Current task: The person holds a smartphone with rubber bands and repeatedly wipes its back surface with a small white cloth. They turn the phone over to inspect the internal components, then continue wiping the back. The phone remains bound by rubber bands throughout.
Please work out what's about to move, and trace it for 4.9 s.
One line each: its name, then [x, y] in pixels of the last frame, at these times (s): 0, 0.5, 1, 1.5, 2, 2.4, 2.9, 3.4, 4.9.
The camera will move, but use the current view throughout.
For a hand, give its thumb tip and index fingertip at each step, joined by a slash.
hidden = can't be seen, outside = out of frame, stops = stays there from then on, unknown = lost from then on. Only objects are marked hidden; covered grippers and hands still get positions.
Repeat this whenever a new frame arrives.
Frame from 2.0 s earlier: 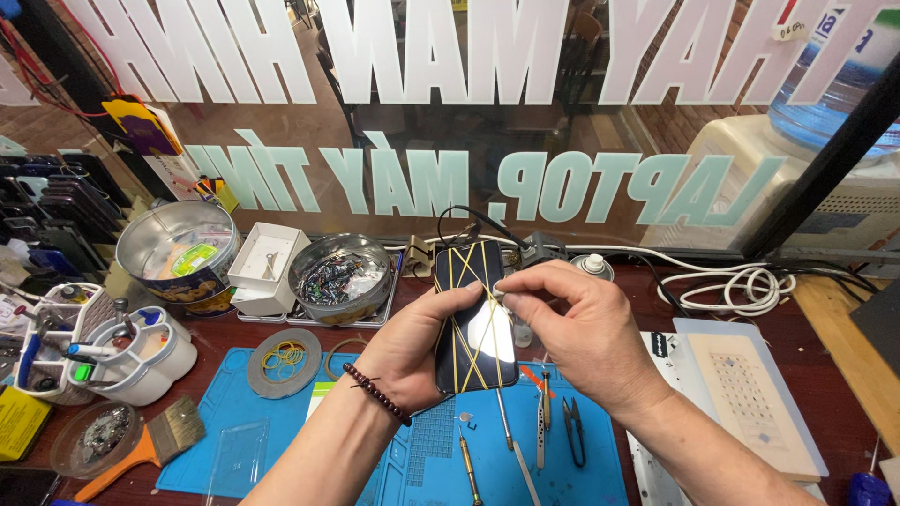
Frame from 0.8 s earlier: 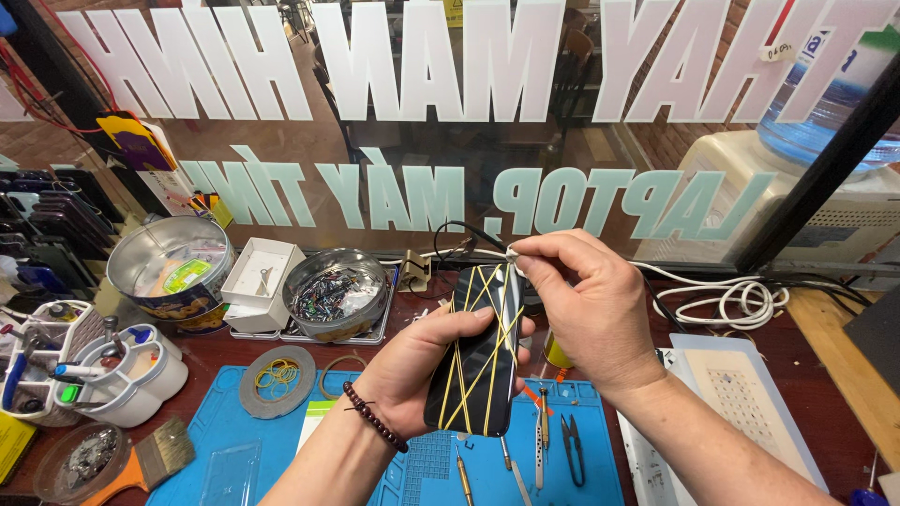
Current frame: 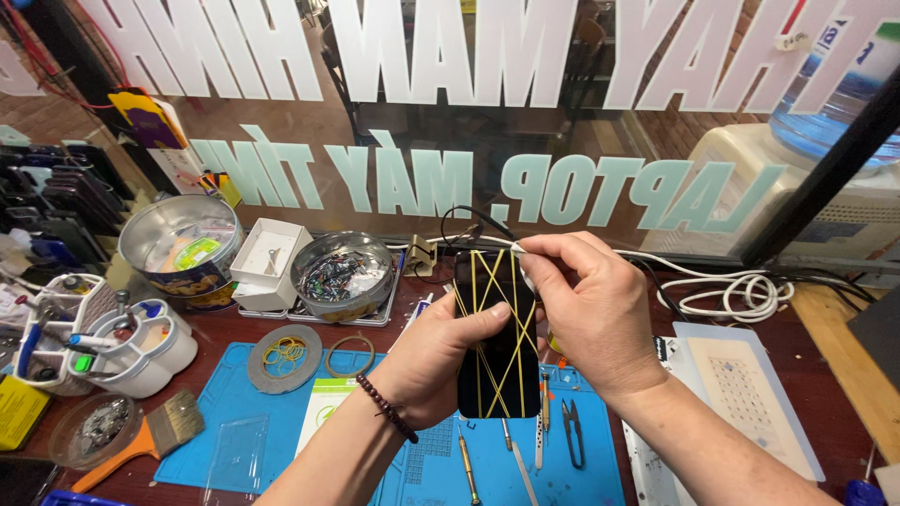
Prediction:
black smartphone bound with yellow rubber bands: [496, 333] [490, 322] [488, 331] [483, 342] [492, 348] [491, 354] [493, 353] [488, 349] [481, 335]
small white cloth: [520, 256] [516, 268] [507, 276] [500, 276] [478, 281] [535, 251] [519, 256] [481, 267] [529, 265]
left hand: [509, 308]/[529, 300] [497, 290]/[517, 283] [450, 254]/[527, 298] [453, 273]/[522, 306] [473, 277]/[534, 313] [457, 282]/[530, 304] [463, 279]/[533, 307] [469, 278]/[519, 309] [477, 276]/[513, 302]
right hand: [529, 260]/[523, 253] [523, 276]/[517, 270] [513, 286]/[511, 274] [511, 287]/[510, 281] [488, 291]/[484, 282] [540, 252]/[538, 246] [528, 258]/[526, 252] [495, 273]/[491, 267] [534, 251]/[528, 247]

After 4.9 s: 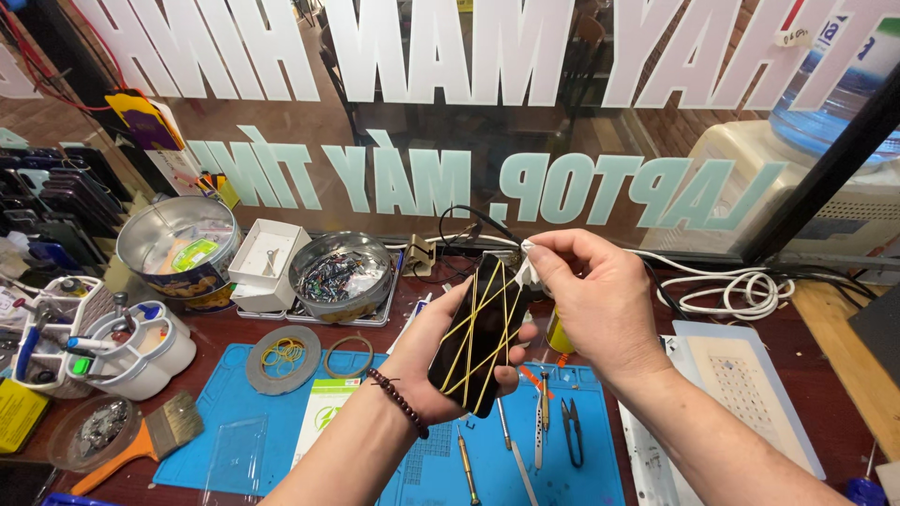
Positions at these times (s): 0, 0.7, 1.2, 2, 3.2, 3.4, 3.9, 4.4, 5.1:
black smartphone bound with yellow rubber bands: [480, 335] [482, 344] [481, 341] [461, 305] [489, 336] [485, 337] [496, 355] [494, 359] [487, 351]
small white cloth: [527, 264] [460, 321] [491, 273] [495, 284] [471, 290] [474, 312] [488, 277] [485, 271] [498, 269]
left hand: [475, 276]/[512, 301] [498, 306]/[511, 325] [448, 271]/[509, 303] [421, 254]/[487, 261] [456, 271]/[503, 288] [458, 274]/[502, 293] [477, 282]/[528, 327] stops
right hand: [532, 250]/[526, 246] [475, 317]/[474, 309] [504, 279]/[500, 276] [519, 269]/[513, 271] [479, 294]/[476, 285] [476, 307]/[475, 301] [501, 278]/[498, 270] [503, 270]/[500, 261] [510, 271]/[508, 265]

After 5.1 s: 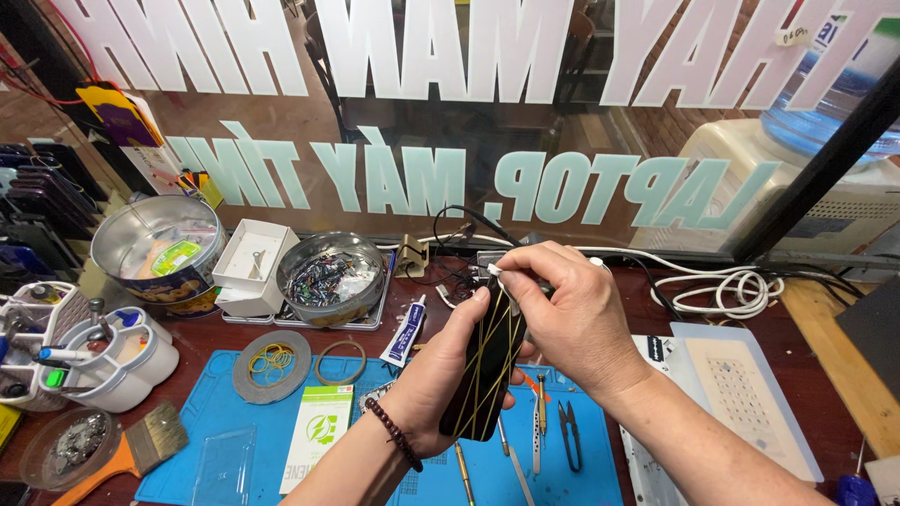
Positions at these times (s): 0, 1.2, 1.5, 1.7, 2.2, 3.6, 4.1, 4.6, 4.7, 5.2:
black smartphone bound with yellow rubber bands: [485, 357] [482, 351] [474, 336] [481, 342] [473, 346] [450, 319] [468, 309] [460, 310] [458, 306] [459, 301]
small white cloth: [496, 273] [512, 276] [541, 240] [506, 248] [495, 263] [482, 292] [491, 267] [514, 262] [498, 275] [491, 278]
left hand: [480, 289]/[526, 329] [470, 284]/[515, 317] [435, 262]/[510, 287] [450, 268]/[522, 294] [446, 271]/[512, 299] [421, 253]/[481, 279] [439, 242]/[493, 267] [438, 264]/[486, 276] [435, 259]/[482, 271] [438, 258]/[485, 261]
right hand: [509, 276]/[507, 269] [521, 266]/[517, 257] [555, 222]/[548, 218] [519, 253]/[513, 244] [503, 265]/[500, 260] [493, 298]/[484, 301] [503, 273]/[499, 266] [518, 262]/[516, 256] [508, 281]/[502, 272] [503, 285]/[494, 278]

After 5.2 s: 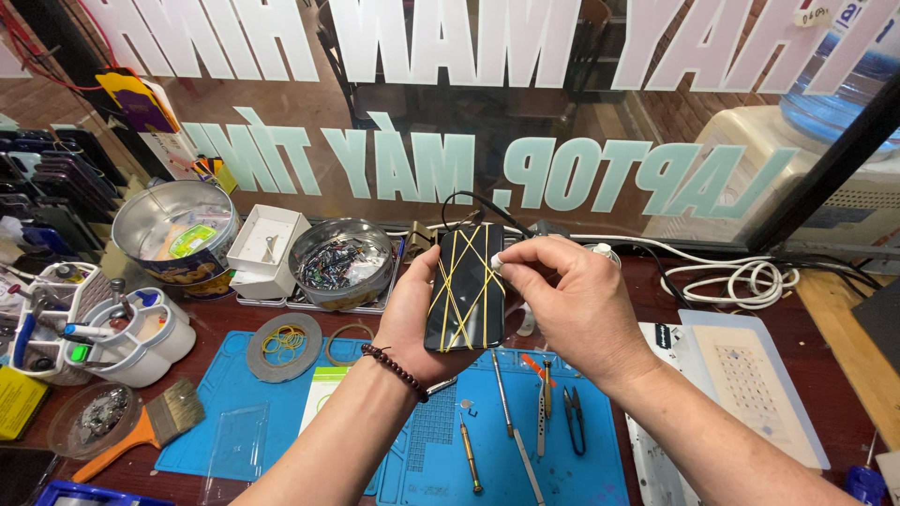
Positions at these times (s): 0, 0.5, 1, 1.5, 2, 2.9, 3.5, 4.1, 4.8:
black smartphone bound with yellow rubber bands: [465, 285] [452, 282] [444, 293] [439, 297] [435, 286] [443, 290] [443, 297] [526, 306] [559, 335]
small white cloth: [498, 263] [482, 316] [472, 306] [464, 316] [476, 312] [463, 322] [472, 326] [499, 322] [628, 291]
left hand: [446, 243]/[492, 246] [426, 247]/[478, 242] [417, 273]/[455, 263] [404, 282]/[446, 275] [400, 263]/[443, 260] [399, 263]/[449, 267] [408, 264]/[452, 270] [500, 236]/[541, 263] [538, 269]/[609, 296]
right hand: [509, 270]/[501, 263] [496, 320]/[490, 312] [488, 315]/[482, 306] [473, 325]/[468, 314] [491, 315]/[486, 310] [476, 326]/[472, 317] [486, 333]/[483, 327] [509, 332]/[505, 322] [630, 283]/[625, 274]

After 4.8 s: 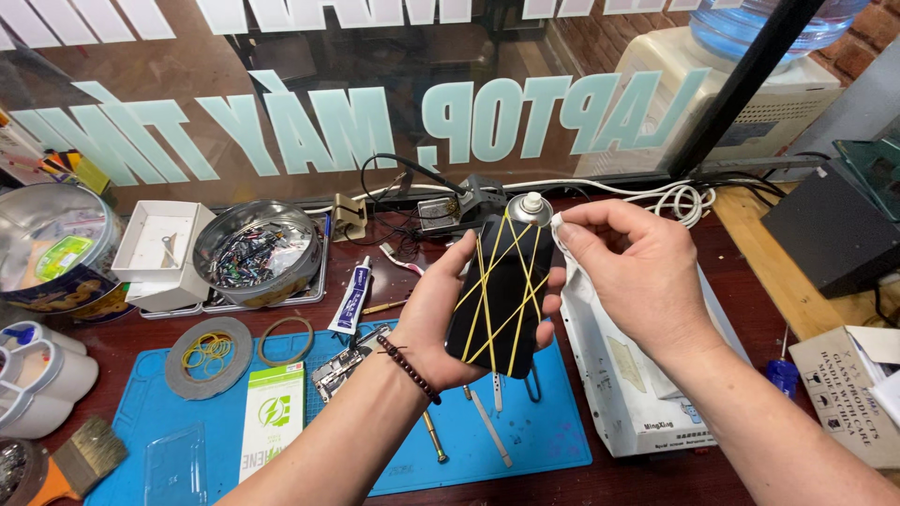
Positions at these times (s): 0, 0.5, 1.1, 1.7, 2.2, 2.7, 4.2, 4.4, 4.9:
black smartphone bound with yellow rubber bands: [501, 295] [501, 300] [494, 309] [490, 318] [488, 325] [494, 310] [487, 322] stops
small white cloth: [562, 239] [490, 297] [481, 263] [470, 274] [478, 268] [512, 214] [505, 246] [545, 220] [503, 235]
left hand: [471, 230]/[545, 247] [477, 238]/[525, 255] [489, 241]/[517, 277] [461, 231]/[516, 286] [456, 242]/[521, 287] [455, 238]/[530, 266] [469, 243]/[535, 272] [464, 248]/[533, 275] [469, 248]/[524, 272]
right hand: [563, 231]/[557, 222] [506, 313]/[499, 299] [496, 274]/[489, 265] [492, 287]/[488, 279] [492, 279]/[486, 269] [526, 221]/[523, 214] [519, 244]/[512, 237] [542, 206]/[540, 192] [519, 246]/[514, 234]

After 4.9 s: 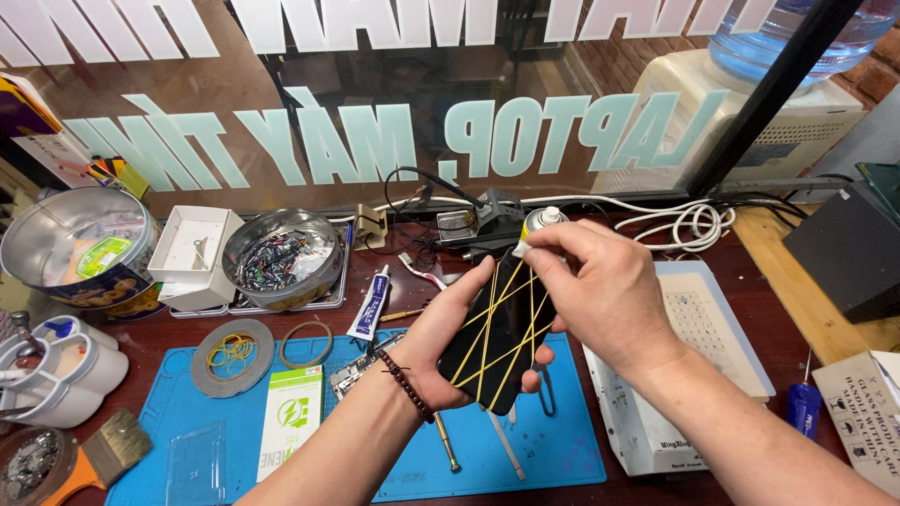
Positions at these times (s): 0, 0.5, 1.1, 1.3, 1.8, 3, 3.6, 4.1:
black smartphone bound with yellow rubber bands: [502, 330] [500, 330] [493, 328] [490, 319] [492, 311] [492, 270] [476, 286] [471, 284]
small white cloth: [522, 247] [519, 275] [507, 279] [512, 279] [519, 265] [450, 308] [470, 312] [493, 280]
left hand: [487, 259]/[542, 284] [486, 259]/[534, 294] [480, 257]/[526, 294] [474, 250]/[521, 283] [481, 237]/[534, 266] [471, 224]/[520, 255] [454, 225]/[495, 240] [438, 232]/[488, 239]
right hand: [537, 259]/[533, 247] [527, 284]/[528, 279] [523, 292]/[515, 276] [526, 287]/[526, 280] [527, 268]/[525, 253] [466, 328]/[461, 317] [485, 321]/[481, 315] [512, 289]/[502, 279]

